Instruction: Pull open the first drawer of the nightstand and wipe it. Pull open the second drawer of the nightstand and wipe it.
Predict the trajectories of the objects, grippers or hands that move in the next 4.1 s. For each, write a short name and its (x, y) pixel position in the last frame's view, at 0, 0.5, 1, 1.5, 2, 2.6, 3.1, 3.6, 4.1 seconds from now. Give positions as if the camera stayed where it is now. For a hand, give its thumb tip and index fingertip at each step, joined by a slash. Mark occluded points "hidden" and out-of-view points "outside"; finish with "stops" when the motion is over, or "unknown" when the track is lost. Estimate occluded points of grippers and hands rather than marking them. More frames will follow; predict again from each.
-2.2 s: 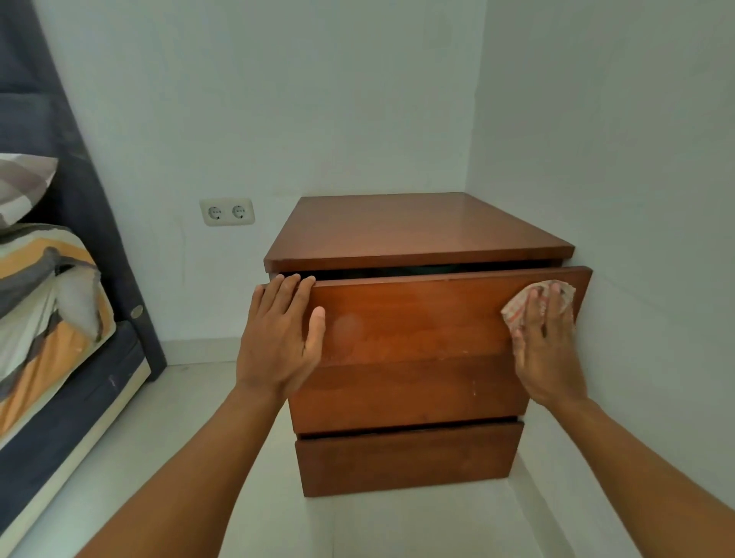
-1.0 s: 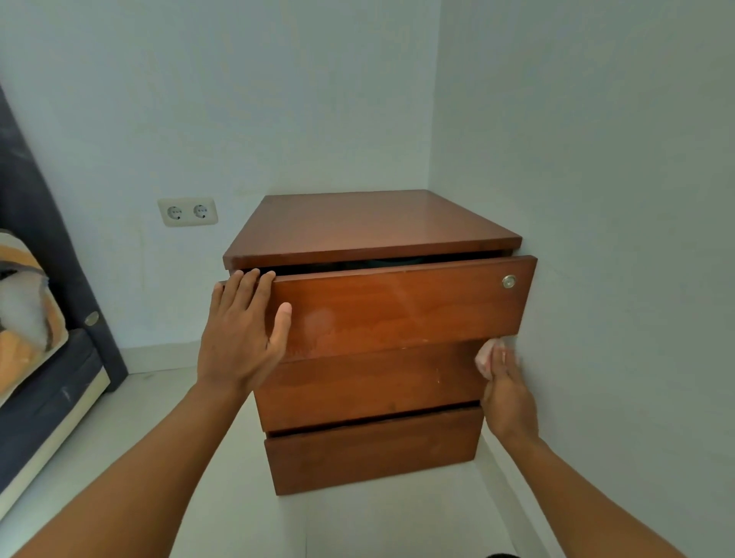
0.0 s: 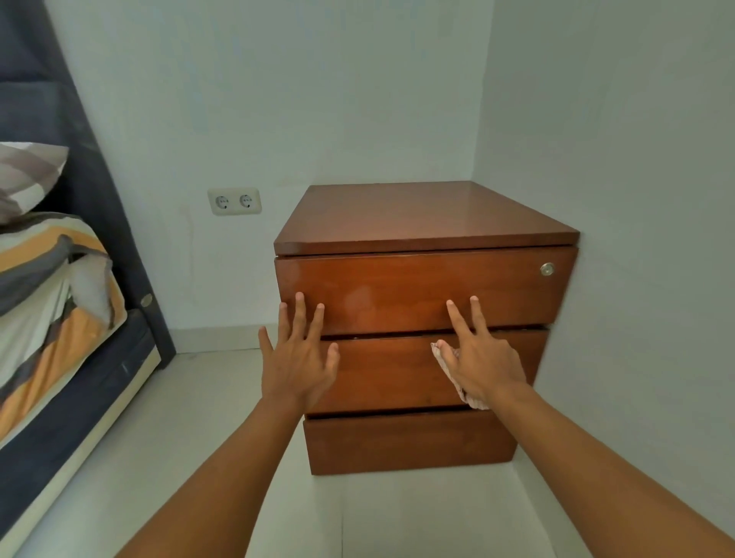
orange and white checked cloth: (450, 372) (430, 383) (423, 377) (431, 393) (322, 363) (390, 360) (463, 350) (527, 339) (527, 320)
plain wooden drawer: (411, 373) (409, 368) (407, 368) (417, 394) (421, 393) (424, 395) (424, 388) (424, 383) (417, 383)
left hand: (335, 340)/(317, 302) (323, 366)/(304, 341) (335, 354)/(312, 331) (327, 353)/(317, 338) (319, 364)/(315, 345) (349, 386)/(335, 342) (350, 382)/(335, 338) (350, 377)/(336, 336) (348, 385)/(333, 339)
right hand: (438, 337)/(451, 297) (419, 357)/(428, 326) (414, 351)/(421, 323) (404, 365)/(410, 341) (328, 380)/(323, 352) (407, 377)/(397, 353) (477, 363)/(467, 341) (529, 349)/(531, 339) (534, 330)/(526, 322)

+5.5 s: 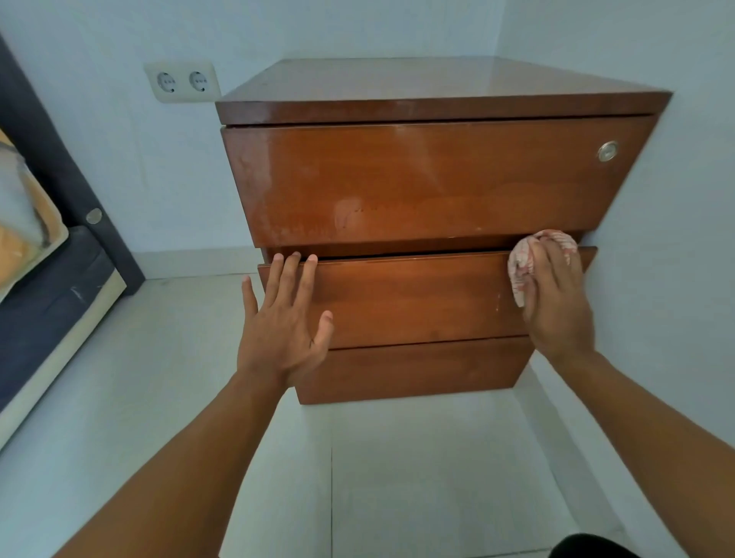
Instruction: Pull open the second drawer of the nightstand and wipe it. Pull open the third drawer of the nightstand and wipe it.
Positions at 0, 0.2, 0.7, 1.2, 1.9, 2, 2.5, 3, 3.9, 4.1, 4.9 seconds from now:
orange and white checked cloth: (534, 255) (567, 252) (355, 285) (475, 292) (458, 301) (378, 310) (447, 326) (536, 312) (429, 393) (442, 387) (433, 383)
plain wooden drawer: (411, 369) (411, 369) (411, 369) (411, 369) (411, 369) (411, 369) (411, 369) (411, 369) (411, 369) (411, 369) (412, 386)
left hand: (330, 308)/(310, 256) (334, 307)/(311, 255) (333, 295)/(308, 257) (336, 294)/(309, 255) (340, 293)/(311, 254) (339, 292)/(310, 253) (340, 293)/(309, 254) (345, 296)/(312, 257) (343, 356)/(324, 312) (338, 376)/(329, 348) (347, 387)/(330, 350)
right hand: (534, 276)/(538, 245) (571, 268)/(573, 242) (324, 324)/(335, 287) (443, 317)/(476, 281) (463, 346)/(464, 298) (392, 342)/(376, 311) (442, 354)/(446, 321) (521, 333)/(545, 305) (430, 365)/(427, 364) (450, 354)/(440, 363) (444, 396)/(435, 342)

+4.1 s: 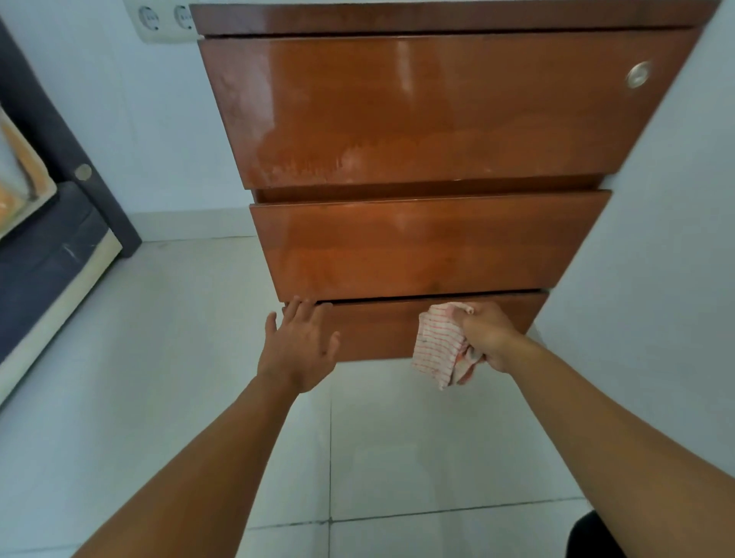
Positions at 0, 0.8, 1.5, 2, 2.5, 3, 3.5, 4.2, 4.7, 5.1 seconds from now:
orange and white checked cloth: (443, 344) (434, 341) (435, 327) (428, 329) (377, 315) (442, 318) (512, 316) (336, 313) (436, 306) (509, 307)
plain wooden drawer: (404, 328) (412, 333) (405, 337) (405, 340) (410, 335) (417, 334) (422, 333) (410, 332) stops
left hand: (336, 331)/(327, 303) (346, 343)/(328, 307) (331, 338)/(319, 301) (332, 344)/(319, 307) (333, 346)/(315, 319) (319, 347)/(313, 310) (327, 352)/(315, 309) (322, 349)/(313, 308) (320, 355)/(305, 309) (318, 359)/(305, 309)
right hand: (453, 310)/(442, 321) (445, 354)/(438, 299) (435, 331)/(434, 290) (429, 316)/(423, 287) (339, 338)/(339, 305) (453, 332)/(434, 308) (531, 321)/(519, 304) (322, 325)/(306, 311) (414, 319)/(416, 318) (515, 312)/(517, 306)

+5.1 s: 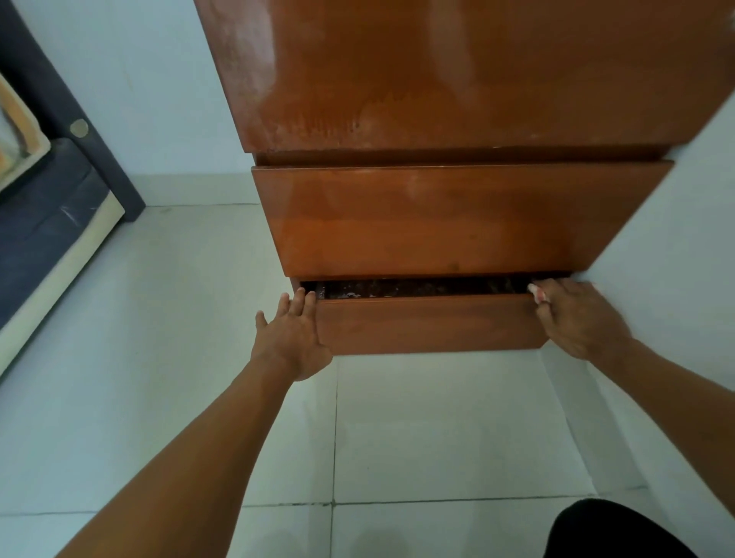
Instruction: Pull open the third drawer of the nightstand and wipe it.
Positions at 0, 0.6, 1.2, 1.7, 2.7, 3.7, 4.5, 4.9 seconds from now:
orange and white checked cloth: (536, 293) (405, 288) (387, 299) (548, 296) (470, 315) (392, 315) (520, 306) (461, 371)
plain wooden drawer: (431, 324) (403, 326) (439, 330) (430, 330) (426, 330) (443, 331) (432, 334) (432, 335)
left hand: (325, 341)/(312, 287) (325, 338)/(311, 285) (325, 350)/(304, 290) (331, 351)/(311, 296) (344, 329)/(309, 291) (351, 334)/(313, 290) (351, 331)/(329, 291) (370, 359)/(348, 308)
right hand: (543, 300)/(545, 293) (420, 301)/(412, 264) (374, 319)/(382, 281) (530, 312)/(554, 281) (446, 332)/(469, 302) (410, 340)/(390, 303) (528, 314)/(522, 308) (459, 346)/(483, 308)

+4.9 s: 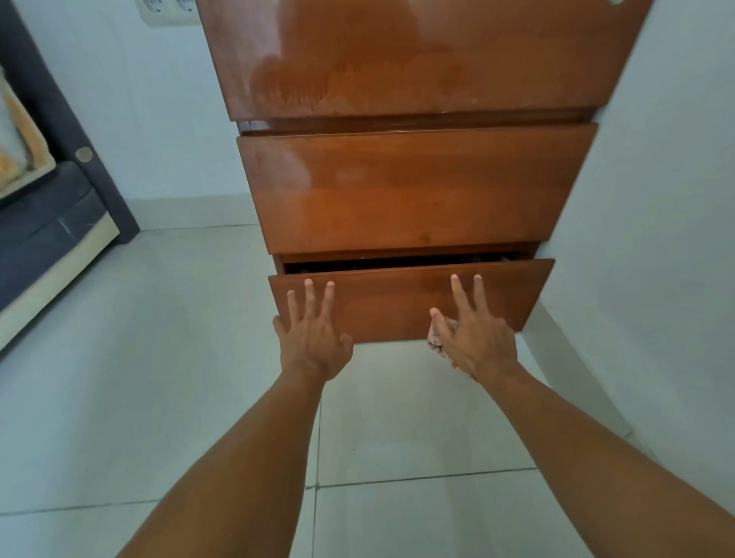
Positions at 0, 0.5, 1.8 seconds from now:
orange and white checked cloth: (439, 337) (436, 333) outside
plain wooden drawer: (409, 304) (404, 288) outside
left hand: (350, 330)/(328, 281) (356, 318)/(332, 275) outside
right hand: (434, 310)/(455, 276) (427, 294)/(448, 262) outside

